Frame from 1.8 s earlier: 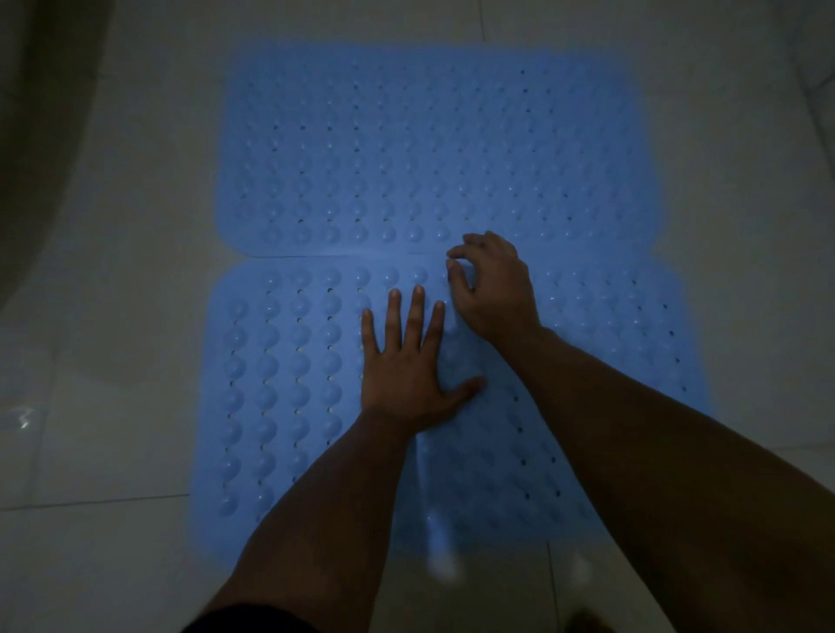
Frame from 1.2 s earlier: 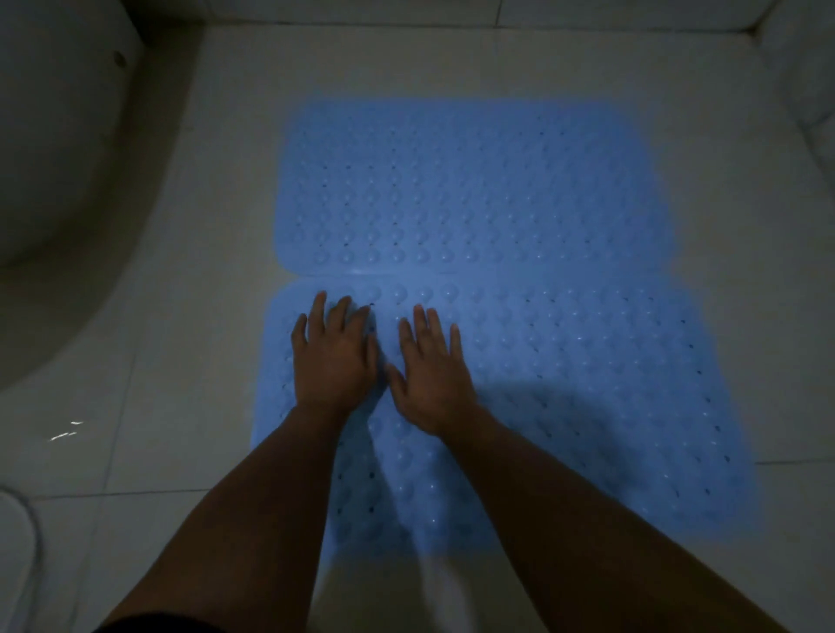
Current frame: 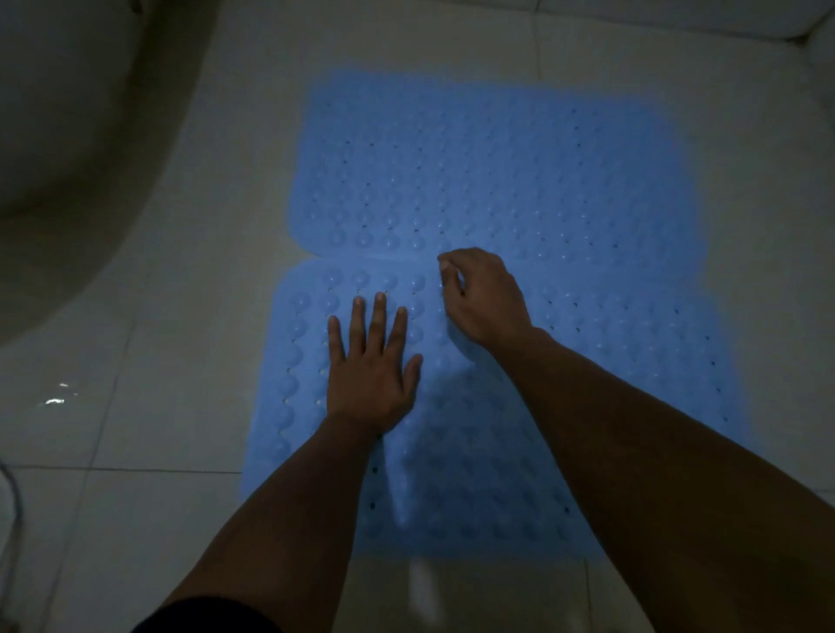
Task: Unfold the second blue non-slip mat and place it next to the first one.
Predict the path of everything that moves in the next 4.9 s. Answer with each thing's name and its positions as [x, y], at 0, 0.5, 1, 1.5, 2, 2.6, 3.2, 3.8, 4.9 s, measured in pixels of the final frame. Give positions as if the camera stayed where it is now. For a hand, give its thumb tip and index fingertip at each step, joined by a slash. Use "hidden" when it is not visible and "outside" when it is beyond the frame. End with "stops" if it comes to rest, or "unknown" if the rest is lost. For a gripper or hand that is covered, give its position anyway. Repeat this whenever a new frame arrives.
left hand: [415, 355]/[396, 309] [431, 370]/[398, 312] [293, 324]/[285, 306] [258, 324]/[246, 303] [323, 355]/[311, 318] [356, 376]/[330, 324] [328, 349]/[323, 326] [316, 331]/[305, 304] [483, 394]/[454, 336]
right hand: [447, 263]/[441, 263] [443, 284]/[437, 281] [327, 358]/[344, 318] [291, 382]/[337, 320] [350, 292]/[358, 289] [377, 277]/[377, 282] [359, 383]/[375, 340] [328, 397]/[377, 341] [481, 306]/[478, 297]

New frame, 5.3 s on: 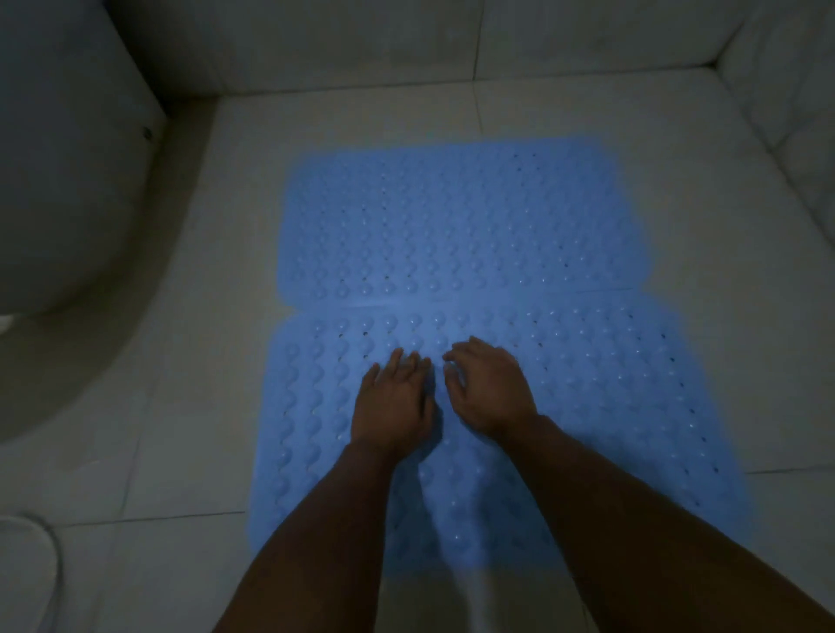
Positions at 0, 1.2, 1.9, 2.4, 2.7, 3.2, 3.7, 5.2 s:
left hand: [430, 395]/[425, 362] [434, 380]/[430, 352] [540, 431]/[505, 372] [544, 391]/[508, 349] [520, 371]/[510, 336] [490, 360]/[478, 331] [541, 385]/[522, 359] [558, 381]/[555, 350]
right hand: [451, 369]/[448, 360] [461, 346]/[463, 323] [538, 328]/[535, 325] [553, 355]/[552, 360] [523, 415]/[533, 369] [510, 405]/[531, 364] [578, 329]/[569, 337] [585, 399]/[611, 361]

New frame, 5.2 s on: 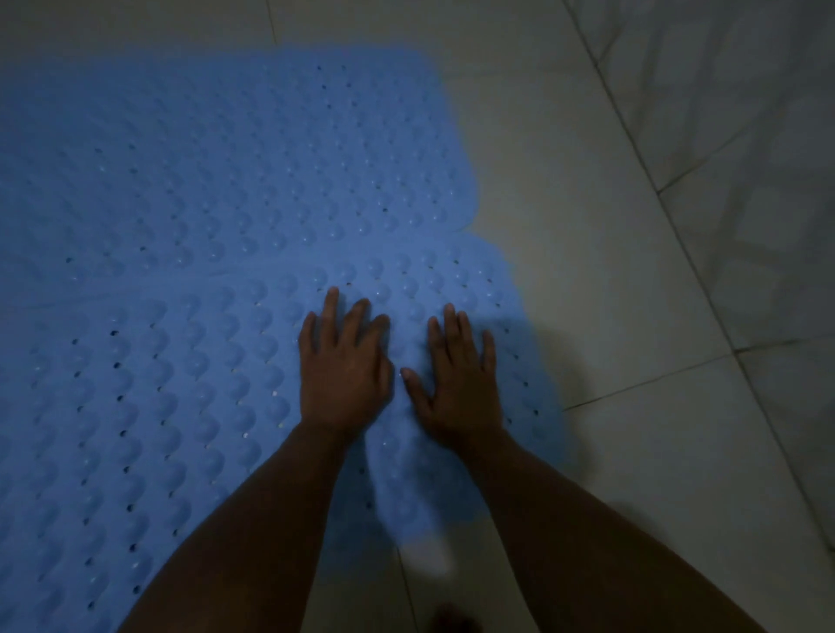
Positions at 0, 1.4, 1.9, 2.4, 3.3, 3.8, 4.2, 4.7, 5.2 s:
left hand: [379, 356]/[375, 321] [525, 364]/[512, 336] [448, 402]/[445, 370] [437, 403]/[433, 369] [520, 497]/[490, 408] [340, 447]/[346, 409] [291, 444]/[298, 402] [288, 467]/[293, 418] [376, 476]/[344, 410]
right hand: [410, 371]/[438, 323] [547, 311]/[540, 318] [461, 401]/[503, 353] [458, 401]/[494, 348] [501, 339]/[502, 342] [381, 434]/[393, 393] [338, 458]/[366, 398] [326, 404]/[364, 382] [360, 367]/[370, 346]

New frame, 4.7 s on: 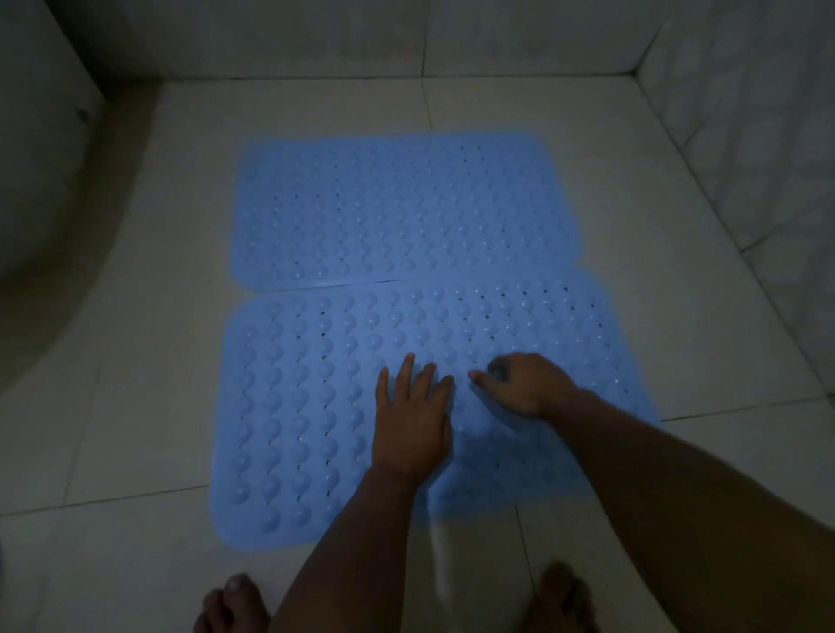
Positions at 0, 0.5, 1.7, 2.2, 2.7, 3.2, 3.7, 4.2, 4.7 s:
left hand: [439, 418]/[441, 385] [500, 440]/[473, 389] [369, 436]/[366, 401] [386, 432]/[382, 397] [430, 453]/[400, 394] [330, 414]/[331, 392] [287, 432]/[283, 401] [236, 434]/[237, 400] [333, 452]/[300, 405]
right hand: [471, 373]/[491, 368] [492, 353]/[497, 341] [383, 440]/[417, 392] [423, 359]/[427, 349] [421, 353]/[419, 349] [376, 395]/[376, 386] [292, 481]/[322, 417] [283, 464]/[310, 413] [341, 380]/[339, 365]

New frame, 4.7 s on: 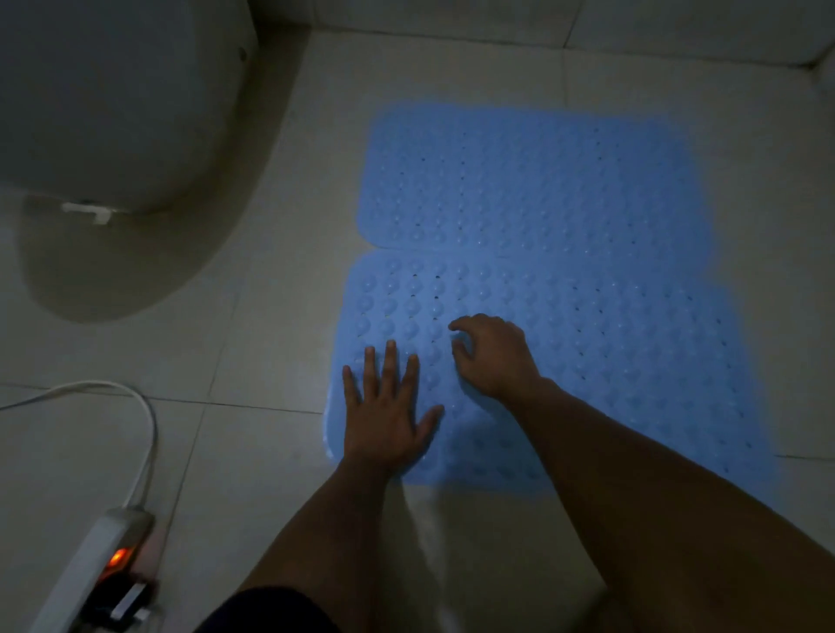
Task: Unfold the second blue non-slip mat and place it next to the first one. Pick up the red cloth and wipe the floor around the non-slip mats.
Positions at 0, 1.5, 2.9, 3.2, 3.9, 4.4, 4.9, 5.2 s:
left hand: [438, 406]/[411, 357] [359, 322]/[352, 302] [489, 308]/[472, 290] [515, 312]/[504, 289] [534, 310]/[514, 293] unknown
right hand: [456, 342]/[452, 327] [380, 344]/[406, 305] [552, 258]/[561, 258] [548, 312]/[576, 286] [571, 291]/[584, 284] unknown

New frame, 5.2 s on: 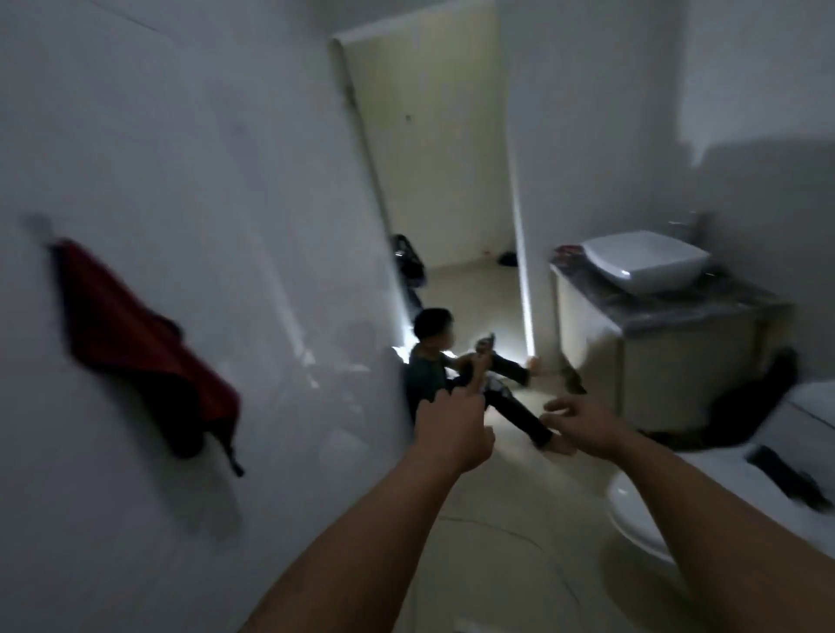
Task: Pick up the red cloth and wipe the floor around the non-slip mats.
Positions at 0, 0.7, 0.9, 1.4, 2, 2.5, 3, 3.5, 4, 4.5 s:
red cloth with black trim: [146, 355] [151, 369] [142, 364] [425, 283] [800, 527] [746, 600] [712, 590] [718, 629] [703, 620] [695, 535]
left hand: [493, 426]/[478, 404] [94, 311]/[33, 283] [63, 304]/[8, 256] [391, 231]/[398, 255] [804, 496]/[824, 521] [732, 564]/[758, 598] [708, 535]/[721, 539] [709, 508]/[718, 501] [665, 510]/[669, 516] [695, 452]/[689, 455]
right hand: [545, 429]/[549, 430] [148, 367]/[161, 327] [132, 363]/[128, 360] [448, 238]/[445, 226] outside outside outside outside outside [694, 530]/[705, 526]

